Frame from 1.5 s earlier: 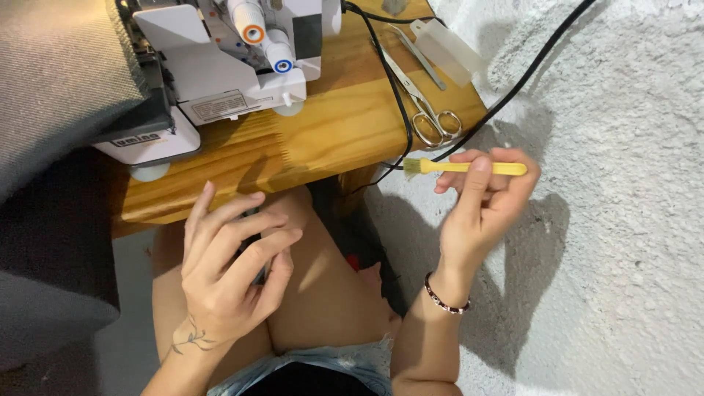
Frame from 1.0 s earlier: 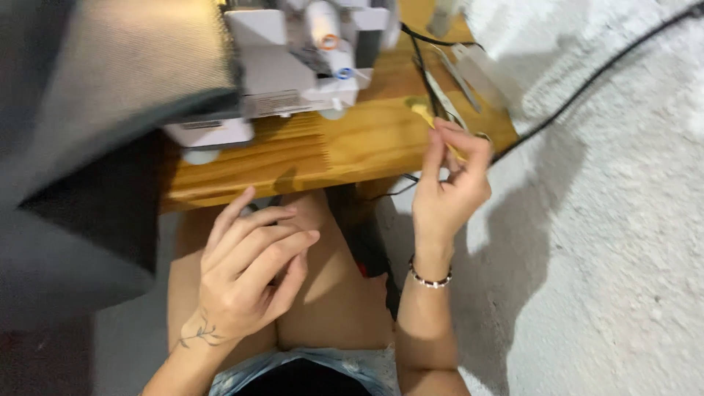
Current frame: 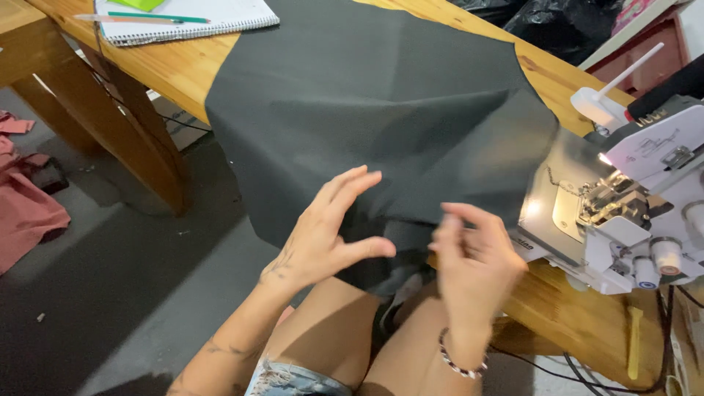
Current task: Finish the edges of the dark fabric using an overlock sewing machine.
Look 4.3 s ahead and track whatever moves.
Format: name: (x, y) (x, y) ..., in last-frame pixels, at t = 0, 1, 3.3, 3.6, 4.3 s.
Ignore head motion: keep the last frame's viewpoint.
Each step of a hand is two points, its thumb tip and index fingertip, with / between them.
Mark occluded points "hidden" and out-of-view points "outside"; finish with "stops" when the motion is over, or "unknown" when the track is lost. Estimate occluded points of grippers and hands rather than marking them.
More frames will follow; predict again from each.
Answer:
large dark fabric piece: (374, 126) (342, 158) (369, 130) (376, 155) (356, 160)
left hand: (391, 251)/(379, 177) (278, 260)/(290, 254) unknown
right hand: (454, 216)/(448, 208) (448, 207)/(481, 175) (452, 240)/(485, 214) (461, 222)/(473, 199) (522, 211)/(533, 182)

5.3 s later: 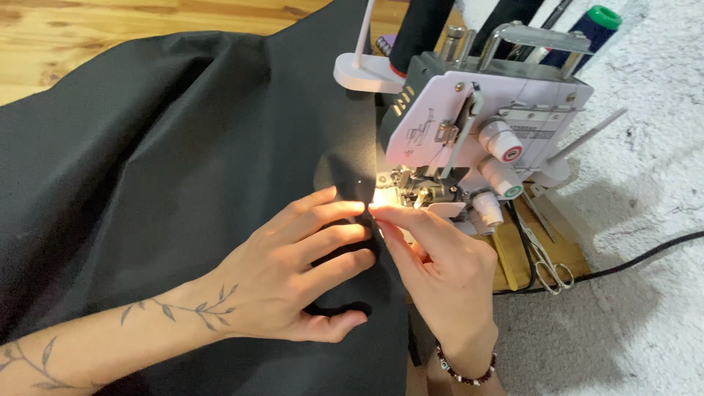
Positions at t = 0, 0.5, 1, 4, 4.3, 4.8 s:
large dark fabric piece: (187, 187) (218, 176) (291, 157) (231, 201) (194, 240) (149, 333)
left hand: (370, 315)/(369, 260) (371, 318)/(381, 247) (379, 319)/(394, 251) (368, 282)/(395, 248) (370, 296)/(388, 252) outside
right hand: (386, 220)/(378, 215) (513, 235)/(515, 239) (600, 136)/(595, 126) (431, 8)/(445, 59) (409, 264)/(383, 250) (365, 303)/(350, 247)

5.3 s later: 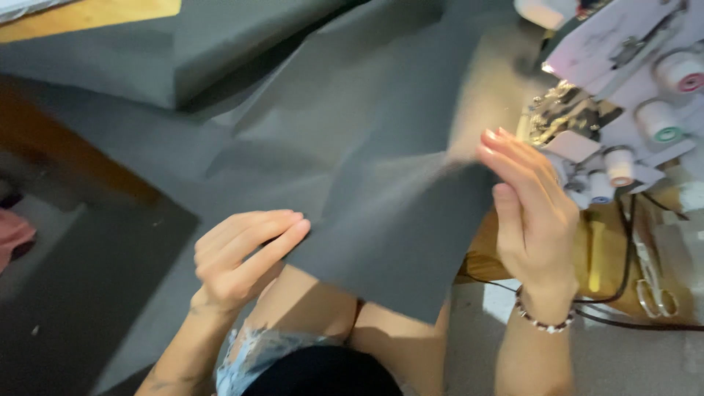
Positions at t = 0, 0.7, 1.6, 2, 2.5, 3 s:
large dark fabric piece: (297, 121) (337, 113) (356, 125) (400, 49) (426, 49) (431, 47)
left hand: (270, 226)/(304, 227) (289, 229)/(300, 222) (525, 77)/(518, 62) (513, 125)/(509, 122) (492, 156)/(506, 149) (498, 153)/(496, 149)
right hand: (505, 177)/(480, 152) (473, 209)/(462, 212) (480, 218)/(471, 219) (491, 214)/(478, 212) (518, 189)/(550, 187) (509, 180)/(498, 161)

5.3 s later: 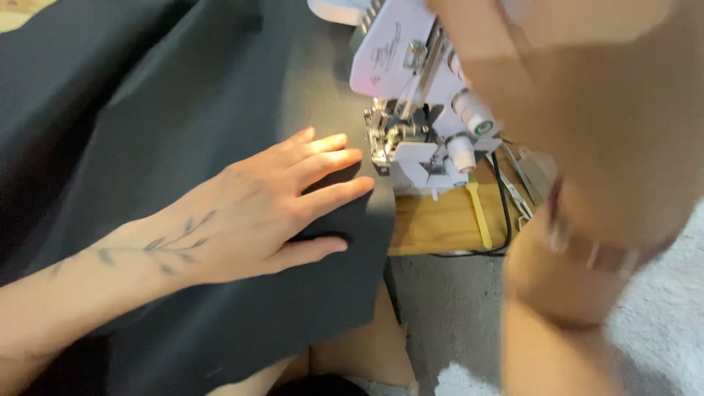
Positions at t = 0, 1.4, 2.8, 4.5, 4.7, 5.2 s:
large dark fabric piece: (171, 143) (188, 189) (218, 158) (223, 150) (228, 144) (238, 124)
left hand: (343, 249)/(365, 185) (138, 383)/(159, 356) (131, 354)/(178, 304) (113, 363)/(135, 303) (113, 345)/(144, 290) unknown
right hand: (499, 75)/(498, 52) (416, 340)/(372, 323) (417, 262)/(403, 258) (416, 268)/(396, 271) (418, 263)/(395, 261) (409, 248)/(394, 254)

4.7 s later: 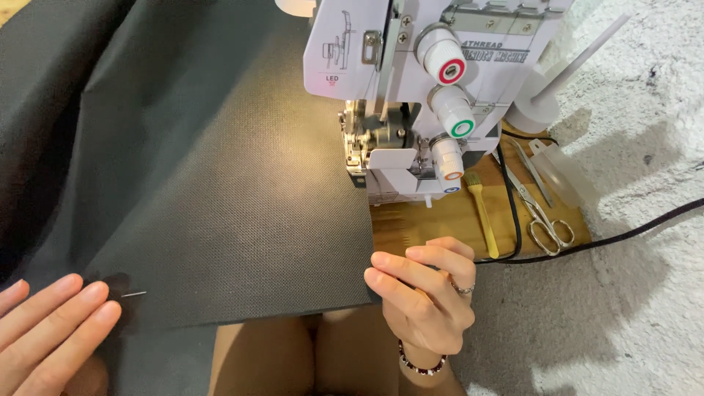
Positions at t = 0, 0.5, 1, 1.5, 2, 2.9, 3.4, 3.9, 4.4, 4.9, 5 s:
large dark fabric piece: (181, 154) (185, 132) (183, 114) (186, 104) (177, 93) (166, 77) (144, 92) (121, 34) (292, 126) (228, 122) (151, 24)
thin dark fabric trimming: (376, 194) (376, 194) (376, 194) (376, 194) (376, 194) (376, 194) (376, 194) (374, 200) (515, 270) hidden hidden
right hand: (394, 280)/(370, 277) (385, 262)/(370, 269) (367, 247)/(368, 248) (381, 247)/(381, 251) (381, 254)/(388, 255) (376, 256)/(384, 255) (342, 278)/(350, 268) (369, 225)/(393, 200) (520, 289)/(516, 286) (504, 258)/(508, 264) (452, 255)/(449, 261)

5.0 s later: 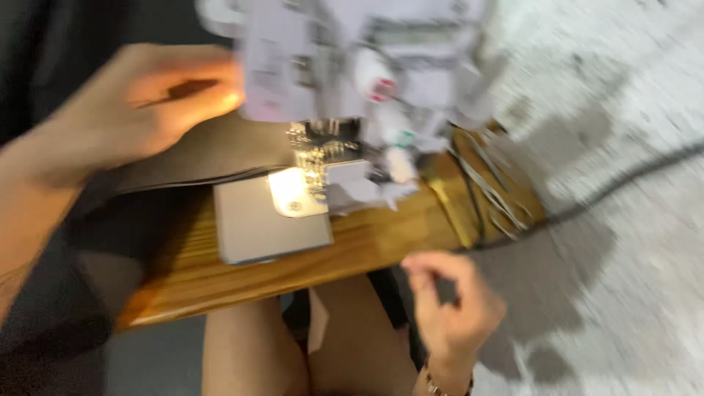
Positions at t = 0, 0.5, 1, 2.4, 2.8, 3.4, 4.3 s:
large dark fabric piece: (77, 72) outside outside outside (86, 258) (107, 277) outside
left hand: (238, 92)/(274, 95) outside/(309, 36) outside/(311, 31) (226, 158)/(248, 157) outside/(292, 22) outside/(313, 18) outside/(290, 5)
right hand: (419, 259)/(417, 264) (196, 266)/(205, 163) (210, 258)/(210, 167) (232, 292)/(204, 208) (265, 240)/(225, 213) (254, 228)/(221, 217) (259, 235)/(207, 214)

